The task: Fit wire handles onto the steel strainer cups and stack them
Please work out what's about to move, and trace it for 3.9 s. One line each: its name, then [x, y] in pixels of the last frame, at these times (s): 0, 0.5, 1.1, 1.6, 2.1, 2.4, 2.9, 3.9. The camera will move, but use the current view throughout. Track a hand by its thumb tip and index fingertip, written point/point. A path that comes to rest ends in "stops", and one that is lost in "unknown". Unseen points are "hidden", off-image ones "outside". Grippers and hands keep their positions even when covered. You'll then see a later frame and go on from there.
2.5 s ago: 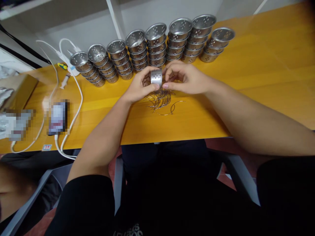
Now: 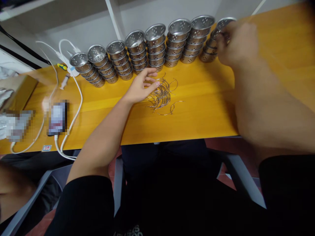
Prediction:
perforated steel strainer cup: [225, 28] [225, 26] [219, 16] stops
short stack of steel strainer cups: [210, 49] [210, 49] [212, 45] [210, 35] stops
stack of steel strainer cups: [196, 39] [196, 39] [196, 39] [196, 40] [191, 32] stops
stack of steel strainer cups: [176, 43] [176, 43] [176, 43] [176, 43] [176, 43] [174, 39] [171, 36] [171, 36]
stack of steel strainer cups: [156, 47] [156, 47] [156, 47] [156, 47] [156, 47] [156, 47] [155, 48] [153, 41]
left hand: [159, 85]/[156, 72] [158, 86]/[156, 74] [157, 87]/[157, 74] [157, 87]/[157, 74] [156, 85]/[154, 74] [155, 81]/[149, 73] [152, 80]/[148, 73] [144, 79]/[142, 71]
right hand: [218, 39]/[218, 37] [209, 46]/[211, 39] [207, 55]/[205, 57] [198, 64]/[193, 66] [188, 67]/[181, 66] [175, 77]/[169, 65] [162, 81]/[158, 75] unknown

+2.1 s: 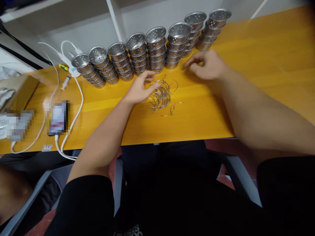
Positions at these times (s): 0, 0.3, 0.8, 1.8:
stack of steel strainer cups: [176, 45] [174, 41] [171, 39] [171, 39]
stack of steel strainer cups: [157, 49] [157, 49] [156, 50] [154, 43]
left hand: [156, 86]/[155, 75] [155, 82]/[150, 74] [152, 81]/[148, 74] [145, 80]/[142, 72]
right hand: [188, 69]/[181, 68] [175, 78]/[169, 67] [162, 82]/[158, 77] unknown

